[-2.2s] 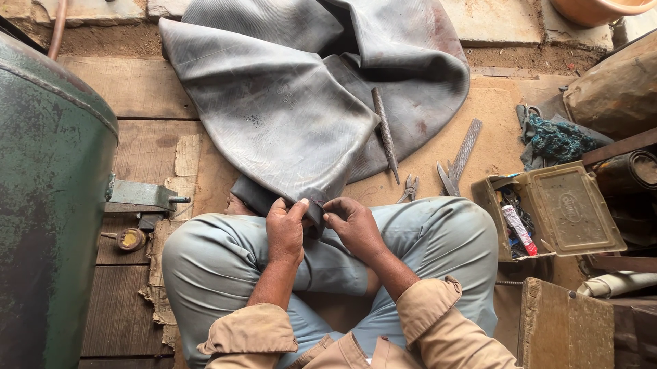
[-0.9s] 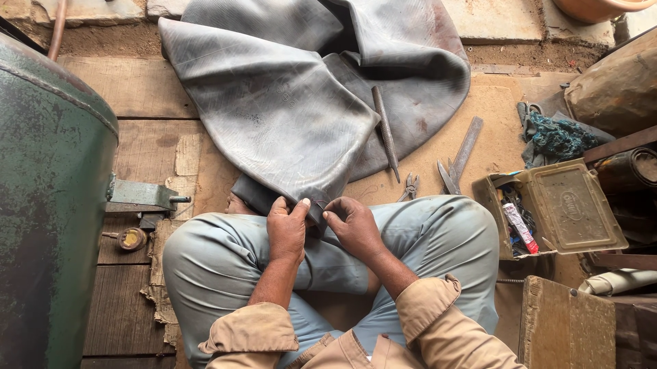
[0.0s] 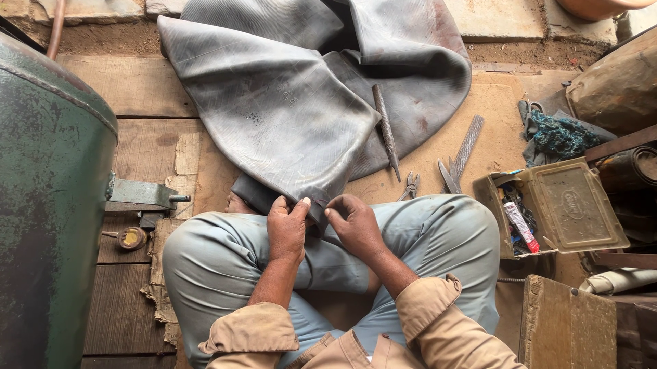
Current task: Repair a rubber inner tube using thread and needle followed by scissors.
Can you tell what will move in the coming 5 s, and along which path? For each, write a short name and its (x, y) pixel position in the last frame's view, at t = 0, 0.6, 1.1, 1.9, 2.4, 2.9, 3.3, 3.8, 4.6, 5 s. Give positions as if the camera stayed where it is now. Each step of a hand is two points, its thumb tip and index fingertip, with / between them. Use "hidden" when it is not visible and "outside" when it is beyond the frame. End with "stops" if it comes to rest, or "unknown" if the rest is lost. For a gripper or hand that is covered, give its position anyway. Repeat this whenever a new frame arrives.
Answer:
sewing needle with pink thread: (323, 206) (335, 200) (331, 193) (332, 192) (334, 189) (337, 187) (338, 185) (353, 183) (332, 210) (334, 210)
right hand: (328, 210)/(331, 208) (337, 200)/(333, 190) (326, 206)/(329, 203) (330, 197)/(332, 193) (329, 202)/(330, 195) (332, 200)/(333, 195) (333, 197)/(335, 191) (350, 192)/(352, 189) (336, 211)/(335, 205) (330, 214)/(336, 204)

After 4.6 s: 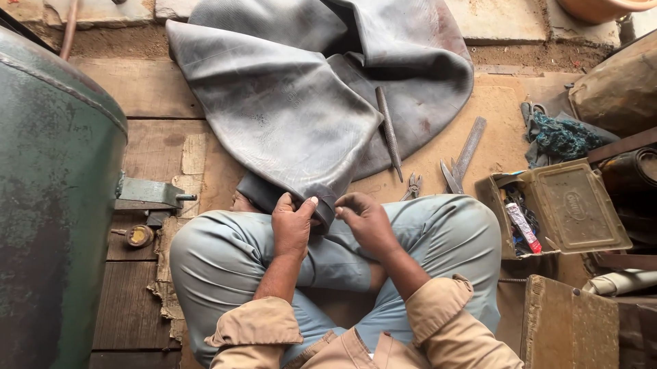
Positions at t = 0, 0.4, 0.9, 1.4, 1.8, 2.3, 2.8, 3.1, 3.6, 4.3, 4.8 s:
sewing needle with pink thread: (335, 209) (336, 209) (334, 207) (330, 203) (330, 200) (327, 199) (324, 198) (322, 198) (325, 199) (316, 196) (317, 196)
right hand: (338, 210)/(337, 205) (333, 214)/(339, 203) (329, 212)/(338, 200) (327, 208)/(335, 198) (329, 211)/(335, 198) (344, 228)/(337, 219) (338, 219)/(330, 209) (320, 201)/(320, 193) (330, 200)/(316, 191) (317, 204)/(317, 192) (320, 224)/(324, 204)

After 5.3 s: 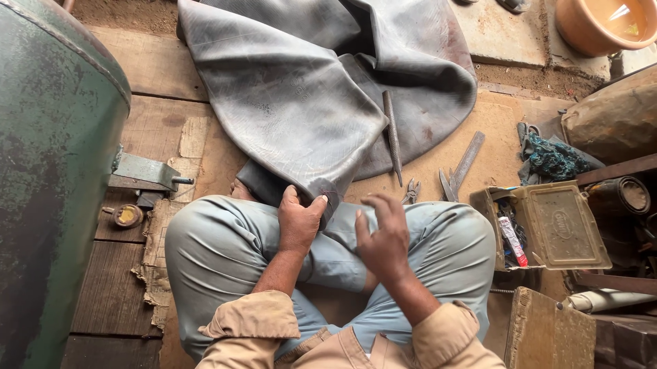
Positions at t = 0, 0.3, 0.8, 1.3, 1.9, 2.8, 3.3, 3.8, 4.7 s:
sewing needle with pink thread: (326, 191) (326, 191) (337, 166) (365, 158) (519, 118) hidden hidden hidden (344, 208)
left hand: (324, 196)/(314, 192) (313, 195)/(312, 195) stops
right hand: (357, 212)/(362, 200) (329, 196)/(331, 190) (335, 170)/(335, 171) (376, 156)/(367, 151) (544, 109)/(527, 109) unknown

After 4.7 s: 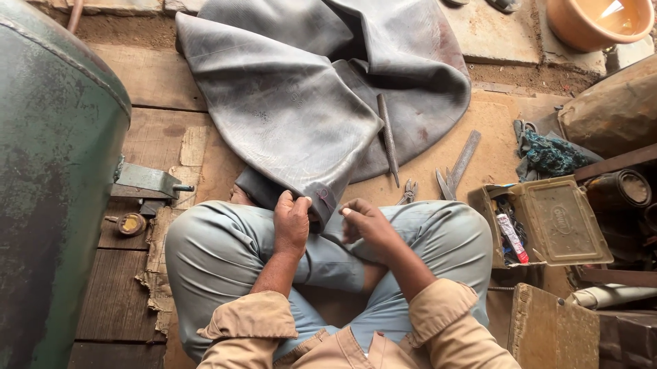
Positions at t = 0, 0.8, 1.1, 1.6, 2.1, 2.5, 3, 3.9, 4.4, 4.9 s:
sewing needle with pink thread: (342, 210) (341, 211) (335, 219) (335, 221) (334, 223) (338, 220) (337, 219) (341, 219) (373, 198) (365, 173)
left hand: (307, 197)/(305, 202) (307, 198)/(307, 200) (307, 197)/(308, 199) (306, 201)/(302, 202) (321, 197)/(320, 190) (314, 196)/(312, 195) (316, 204)/(314, 207) (317, 199)/(314, 199) (314, 197)/(315, 196) (314, 200)/(314, 192)
right hand: (346, 209)/(341, 212) (345, 211)/(343, 211) (336, 220)/(336, 221) (334, 226)/(335, 224) (333, 229)/(333, 228) (336, 225)/(337, 224) (336, 225)/(336, 224) (342, 227)/(339, 225) (373, 201)/(373, 202) (363, 176)/(365, 176)

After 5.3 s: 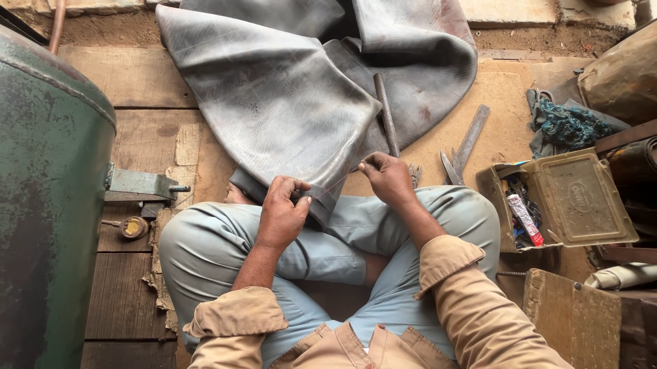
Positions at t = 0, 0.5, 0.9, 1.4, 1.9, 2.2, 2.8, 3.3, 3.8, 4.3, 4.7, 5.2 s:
sewing needle with pink thread: (362, 163) (365, 161) (364, 164) (359, 162) (357, 158) (348, 165) (364, 164) (399, 147) (416, 135) (562, 105) outside outside
left hand: (307, 198)/(307, 189) (305, 198)/(303, 185) (306, 203)/(309, 205) (286, 184)/(295, 199) (288, 183)/(295, 202) (288, 183)/(296, 200) (289, 183)/(298, 199) (290, 183)/(298, 200) (288, 183)/(298, 198) (288, 183)/(297, 200) (288, 183)/(295, 202) (286, 185)/(293, 205)
right hand: (357, 165)/(361, 166) (357, 166)/(360, 166) (362, 166)/(363, 167) (357, 165)/(358, 164) (352, 161)/(353, 162) (349, 164)/(350, 164) (368, 162)/(364, 162) (402, 148)/(397, 140) (421, 136)/(412, 129) (571, 108)/(560, 112) outside outside

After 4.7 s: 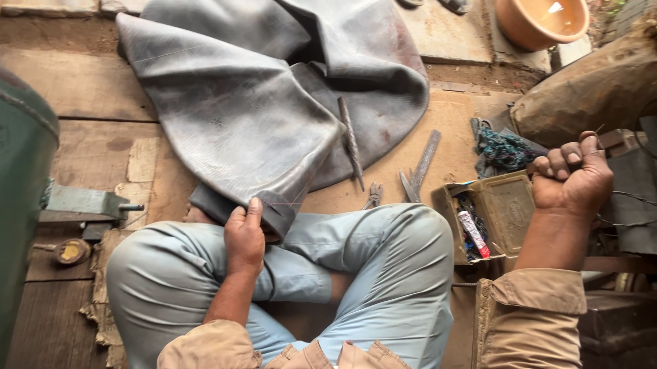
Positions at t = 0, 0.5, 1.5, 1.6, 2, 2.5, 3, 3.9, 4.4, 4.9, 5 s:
sewing needle with pink thread: (598, 130) (648, 113) (290, 218) (288, 219) (287, 213) (287, 205) (283, 201) (284, 205) stops
left hand: (254, 198)/(262, 217) (253, 200)/(259, 220) (268, 211)/(275, 202) (270, 211)/(276, 202) (271, 210)/(277, 202) (272, 211)/(277, 205) (272, 209)/(277, 212) (270, 209)/(276, 212) (270, 209)/(274, 217) stops
right hand: (593, 136)/(586, 138) (641, 123)/(633, 128) (292, 223)/(292, 220) (289, 224)/(291, 222) (287, 219)/(291, 220) (293, 208)/(293, 206) (290, 199)/(291, 195) (290, 204)/(286, 204) stops

